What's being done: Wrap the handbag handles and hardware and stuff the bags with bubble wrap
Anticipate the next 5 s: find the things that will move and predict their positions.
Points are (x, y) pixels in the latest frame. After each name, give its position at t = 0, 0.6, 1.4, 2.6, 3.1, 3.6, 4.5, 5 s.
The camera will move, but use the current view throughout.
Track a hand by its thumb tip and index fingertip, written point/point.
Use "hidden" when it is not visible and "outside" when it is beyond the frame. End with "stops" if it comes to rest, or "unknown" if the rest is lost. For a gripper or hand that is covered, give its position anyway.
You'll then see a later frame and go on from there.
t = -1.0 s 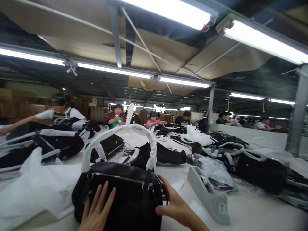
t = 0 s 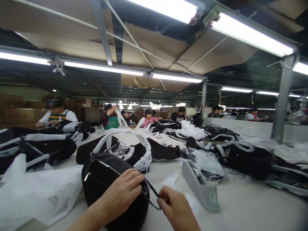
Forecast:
black handbag with white-wrapped handles: (115, 191) (119, 189) (120, 192) (111, 183) (109, 184) (107, 183) (107, 185) (107, 187)
small white wrapping sheet: (193, 203) (193, 203) (193, 203) (190, 217) (190, 206) (188, 203) (185, 194) (170, 200)
left hand: (140, 190)/(143, 193) (144, 189)/(146, 191) (158, 182)/(161, 192) (149, 174)/(155, 181) (149, 175)/(154, 183) (148, 176)/(153, 184) (146, 178)/(151, 186) (147, 177)/(150, 186)
right hand: (160, 200)/(159, 202) (172, 191)/(168, 178) (183, 185)/(179, 188) (207, 229)/(195, 225) (200, 212)/(197, 214) (194, 198)/(193, 205) (185, 191)/(185, 194) (171, 190)/(173, 202)

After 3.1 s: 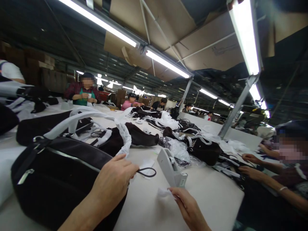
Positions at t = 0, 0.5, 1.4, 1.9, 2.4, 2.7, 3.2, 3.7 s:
black handbag with white-wrapped handles: (67, 185) (62, 184) (64, 187) (63, 189) (60, 184) stops
small white wrapping sheet: (165, 194) (165, 192) (162, 183) (146, 190) (157, 176) (158, 172) (148, 174) (123, 170)
folded white wrapping sheet: hidden hidden hidden (155, 189) (143, 193) stops
left hand: (130, 170)/(135, 178) (129, 170)/(134, 179) (127, 172)/(132, 181) (128, 171)/(131, 182) (127, 172)/(131, 183) (127, 172)/(132, 182) (127, 173)/(132, 184) (115, 181)/(133, 165)
right hand: (173, 197)/(169, 198) (170, 186)/(168, 192) (161, 178)/(160, 181) (149, 179)/(148, 189) (156, 177)/(151, 179) (161, 176)/(155, 170) (158, 177)/(152, 168) (136, 176)/(125, 152)

